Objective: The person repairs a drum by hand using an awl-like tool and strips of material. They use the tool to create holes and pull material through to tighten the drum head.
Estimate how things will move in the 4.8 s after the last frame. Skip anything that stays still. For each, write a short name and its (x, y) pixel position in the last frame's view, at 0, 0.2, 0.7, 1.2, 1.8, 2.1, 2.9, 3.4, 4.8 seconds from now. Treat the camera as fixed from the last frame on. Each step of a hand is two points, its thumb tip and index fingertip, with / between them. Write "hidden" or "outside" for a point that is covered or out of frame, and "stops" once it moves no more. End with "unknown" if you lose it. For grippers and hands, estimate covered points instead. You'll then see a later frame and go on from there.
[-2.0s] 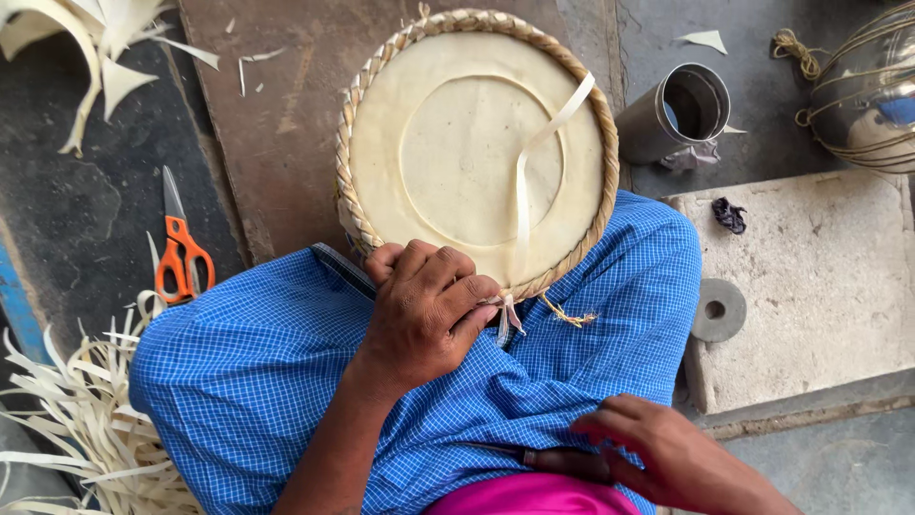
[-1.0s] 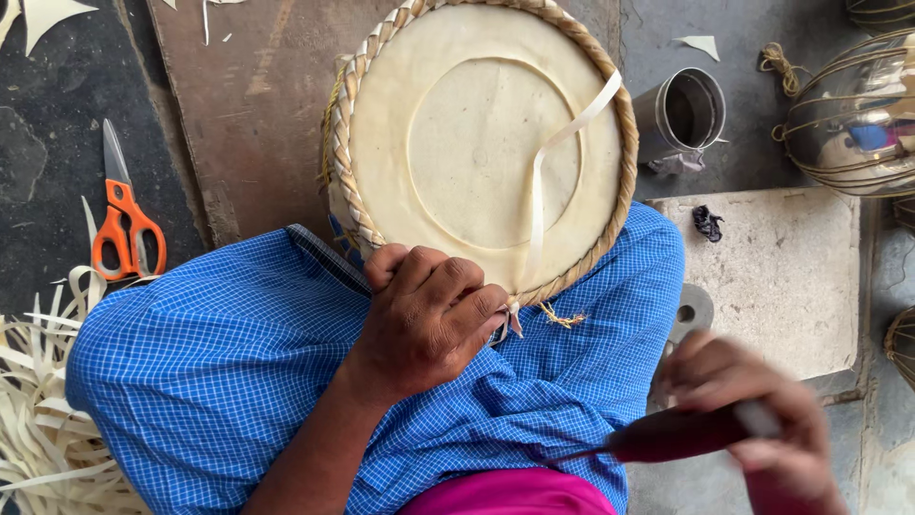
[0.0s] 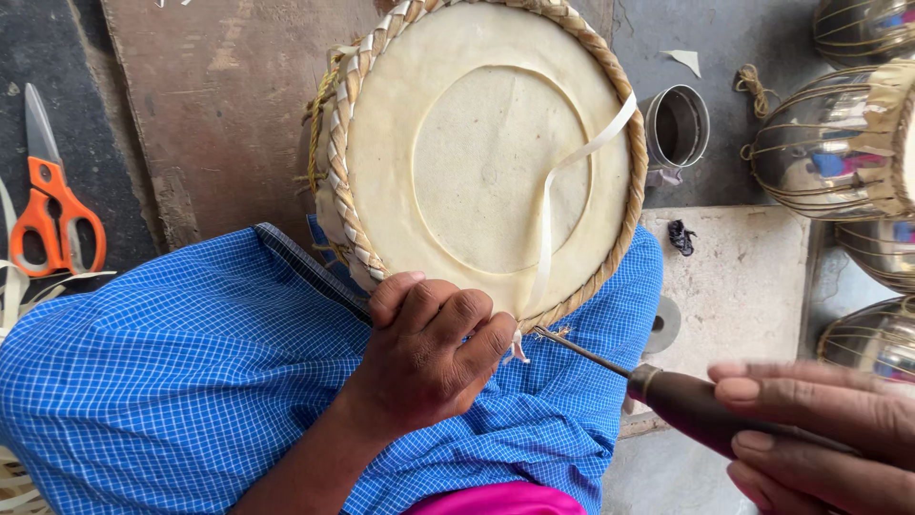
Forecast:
metal drum with hide head and braided rim: (483, 164) (479, 160) (467, 150) (477, 149) (482, 154) (486, 155) (502, 152) (523, 151) (702, 236)
awl with dark wooden handle: (686, 401) (676, 415) (663, 436) (660, 430) (655, 423) (648, 407) (641, 413) (651, 402) (539, 414)
left hand: (506, 338)/(508, 324) (524, 345)/(505, 317) (584, 367)/(502, 347) (584, 365)/(505, 338) (586, 367)/(508, 334) (588, 369)/(509, 333) (593, 371)/(511, 339) (595, 367)/(516, 335) (589, 327)/(548, 303)
right hand: (749, 472)/(757, 441) (710, 462)/(688, 403) (679, 491)/(650, 404) (666, 474)/(642, 402) (665, 460)/(638, 396) (665, 466)/(637, 399) (665, 439)/(636, 389) (670, 459)/(639, 391) (573, 411)/(518, 361)

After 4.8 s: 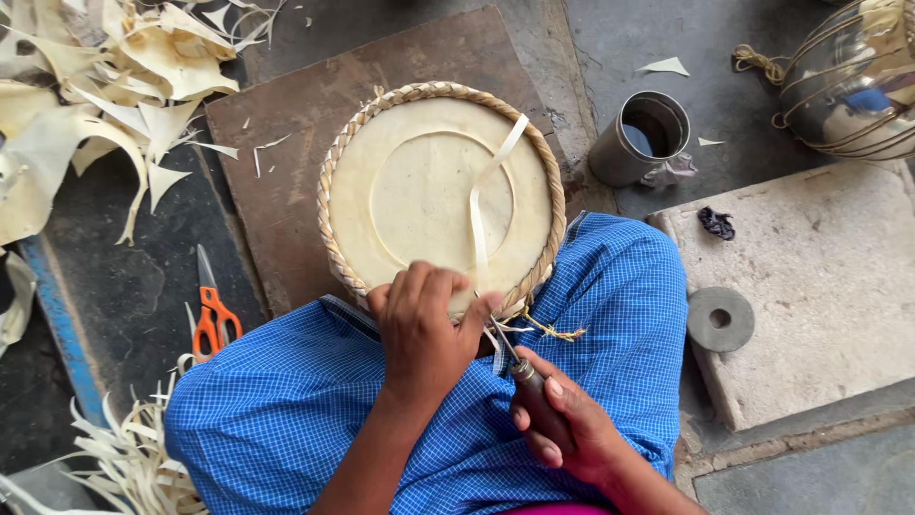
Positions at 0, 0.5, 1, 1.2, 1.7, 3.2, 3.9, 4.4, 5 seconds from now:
metal drum with hide head and braided rim: (440, 205) (463, 205) (461, 200) (461, 200) (461, 200) (444, 201) (437, 205) (427, 201) (446, 199)
awl with dark wooden handle: (532, 392) (539, 397) (534, 392) (537, 369) (537, 369) (529, 387) (537, 438) (552, 436) (552, 436)
long cream hide lacing strip: (476, 193) (583, 405) (558, 330) (488, 359) (459, 346) (463, 229) (468, 234) (605, 381) (536, 400)
left hand: (502, 297)/(466, 287) (515, 332)/(523, 319) (563, 391)/(530, 346) (487, 343)/(488, 326) (513, 354)/(530, 330) (488, 300)/(470, 307) (448, 310)/(445, 304) (462, 318)/(452, 313) (450, 332)/(458, 320)
right hand: (555, 381)/(514, 354) (546, 347)/(524, 362) (600, 385)/(580, 378) (542, 411)/(521, 403) (556, 389)/(549, 396) (513, 387)/(505, 370) (522, 427)/(518, 391) (591, 375)/(596, 393) (490, 357)/(504, 382)

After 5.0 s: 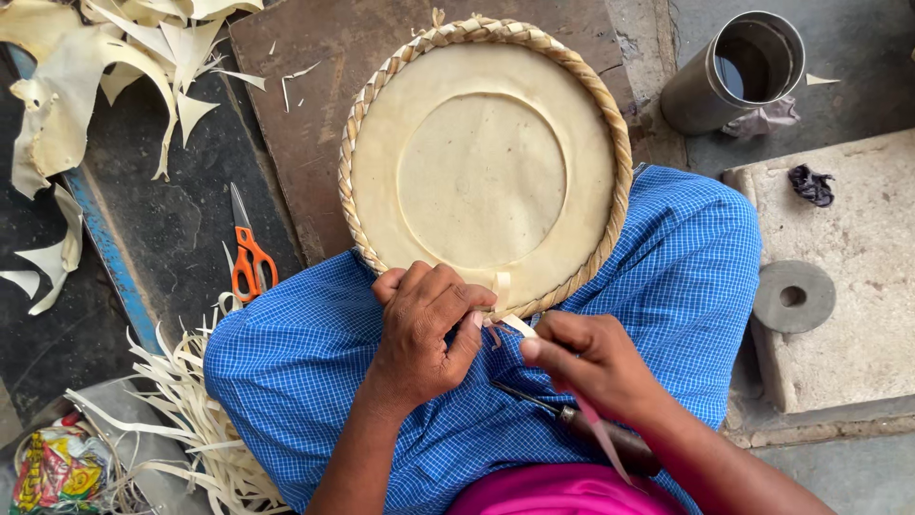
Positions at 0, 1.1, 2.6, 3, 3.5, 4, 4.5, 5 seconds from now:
metal drum with hide head and braided rim: (485, 169) (473, 169) (450, 188) (437, 193) (421, 192) (415, 192) (393, 197) (395, 201)
awl with dark wooden handle: (589, 429) (589, 429) (587, 415) (590, 407) (667, 324) (576, 267) (565, 267) (558, 244)
long cream hide lacing strip: (572, 393) (540, 330) (429, 44) (425, 63) (404, 54) (392, 46) stops
left hand: (482, 316)/(491, 303) (508, 329)/(506, 310) (469, 116)/(445, 120) (452, 136)/(434, 125) (448, 165)/(408, 119) (493, 178)/(419, 123) (507, 195)/(415, 147) (486, 171)/(408, 143)
right hand: (524, 341)/(537, 366) (540, 336)/(522, 336) (597, 429)/(599, 400) (615, 407)/(602, 389) (698, 366)/(683, 300) (578, 302)/(585, 230) (574, 305)/(568, 228) (559, 276)/(573, 200)

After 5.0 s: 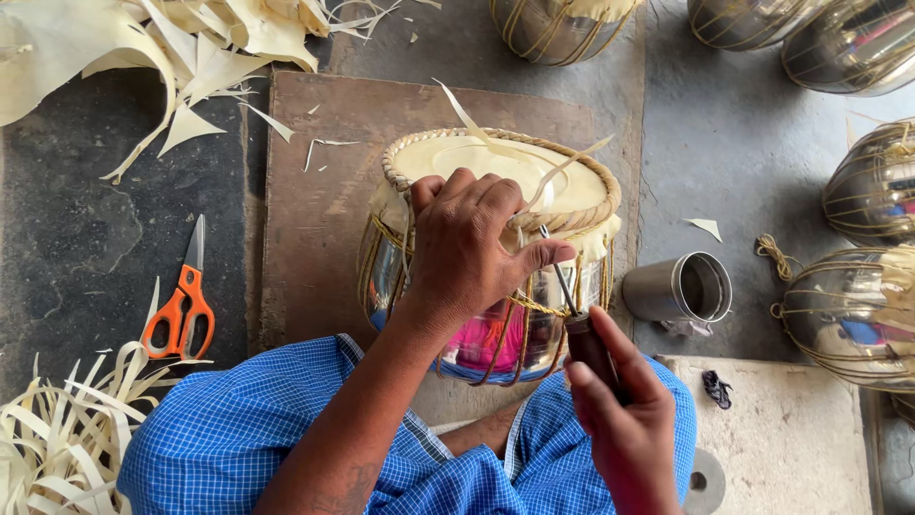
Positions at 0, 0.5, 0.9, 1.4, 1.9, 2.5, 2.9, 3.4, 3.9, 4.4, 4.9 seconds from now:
metal drum with hide head and braided rim: (493, 250) (497, 249) (521, 240) (547, 254) (550, 255) (568, 249) (556, 251) (557, 250) (540, 249) (537, 234) (518, 240)
awl with dark wooden handle: (583, 338) (574, 327) (564, 337) (577, 422) (577, 422) (577, 422) (577, 422) (577, 422) (577, 422) (575, 353) hidden
long cream hide lacing strip: (500, 149) (500, 149) (500, 149) (562, 182) (568, 194) (584, 202) (574, 205) (576, 205) (561, 205) (576, 161) (539, 146)
left hand: (575, 252)/(514, 214) (566, 236)/(526, 218) (573, 259)/(563, 259) (572, 349)/(585, 330) (560, 349)/(579, 332) (593, 377)/(588, 362) (564, 350)/(559, 344) (574, 355)/(569, 348) (560, 356)/(561, 340) (558, 274)/(546, 234) (541, 187)/(541, 168)
right hand: (574, 368)/(593, 310) (560, 352)/(586, 293) (536, 376)/(571, 319) (583, 366)/(561, 369) (574, 370)/(564, 362) (585, 386)/(587, 370) (605, 374)/(605, 365) (590, 369)/(593, 347) (572, 367)/(588, 360) (538, 371)/(549, 325) (559, 399)/(562, 367)

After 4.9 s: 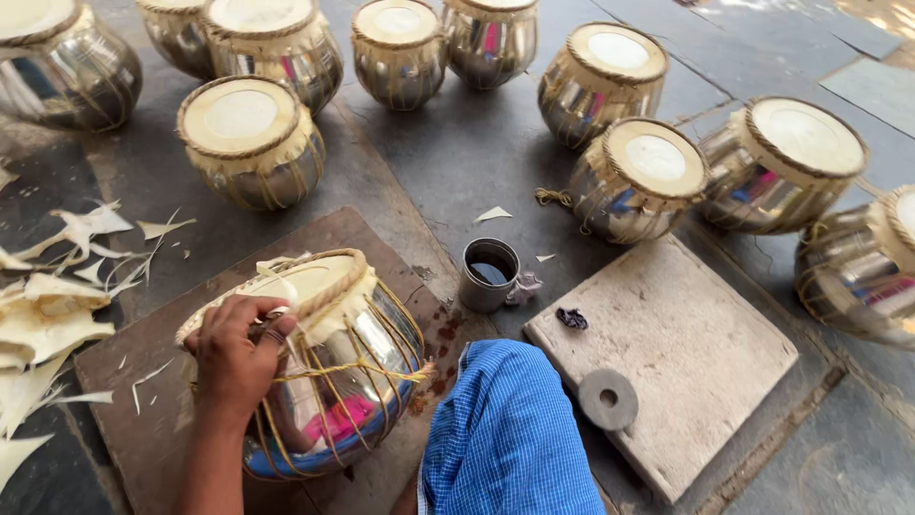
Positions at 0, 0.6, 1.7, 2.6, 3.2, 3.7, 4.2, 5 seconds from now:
metal drum with hide head and braided rim: (312, 365) (320, 357) (319, 367) (322, 379) (301, 359) (294, 348) (292, 355) (287, 362)
awl with dark wooden handle: hidden hidden hidden hidden (458, 467) (435, 377) (419, 381) (403, 383)
long cream hide lacing strip: (283, 286) (309, 318) (312, 325) (327, 324) (261, 286) (266, 293) stops
left hand: (297, 318)/(287, 305) (386, 410)/(372, 392) (387, 429)/(379, 407) (398, 402)/(386, 396) (305, 335)/(289, 332) (295, 326)/(271, 323) (332, 340)/(287, 327) (345, 345)/(290, 341)
right hand: (441, 447)/(425, 421) (385, 420)/(399, 407) (401, 427)/(421, 422) outside (485, 479)/(451, 462) (445, 393)/(441, 370) (432, 401)/(422, 363) (413, 401)/(404, 357)

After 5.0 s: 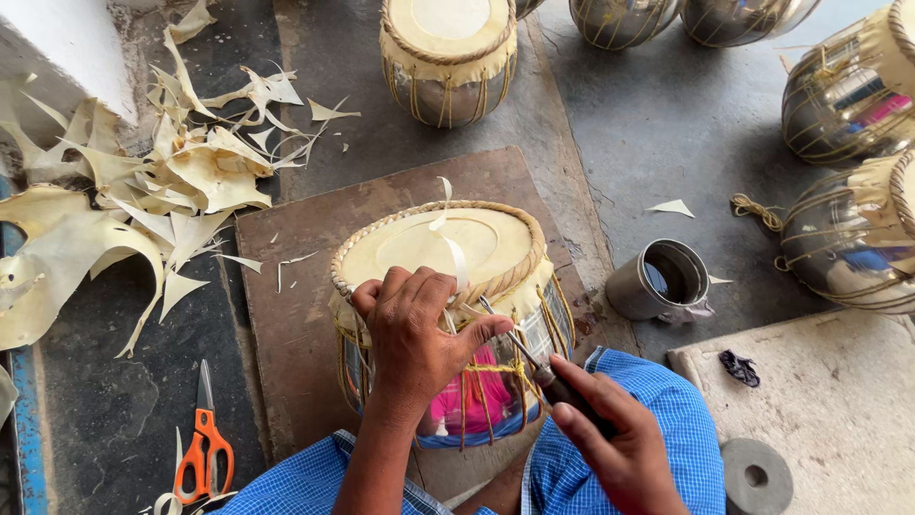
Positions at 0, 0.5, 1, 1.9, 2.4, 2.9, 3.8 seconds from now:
metal drum with hide head and braided rim: (450, 319) (444, 323) (439, 325) (458, 309) (461, 308) (486, 328) hidden
awl with dark wooden handle: (555, 388) (541, 385) (549, 364) (514, 357) (528, 371) (543, 426) hidden
long cream hide lacing strip: (449, 243) (449, 243) (449, 243) (449, 243) (449, 243) (449, 243) (526, 435)
left hand: (514, 326)/(457, 298) (505, 314)/(455, 295) (497, 311)/(443, 295) (476, 296)/(437, 286) (492, 309)/(460, 298) (514, 364)/(505, 355) unknown
right hand: (557, 409)/(560, 358) (549, 404)/(551, 353) (563, 384)/(553, 331) (527, 376)/(511, 340) (517, 392)/(516, 333) (546, 464)/(545, 403) (554, 461)/(537, 460)

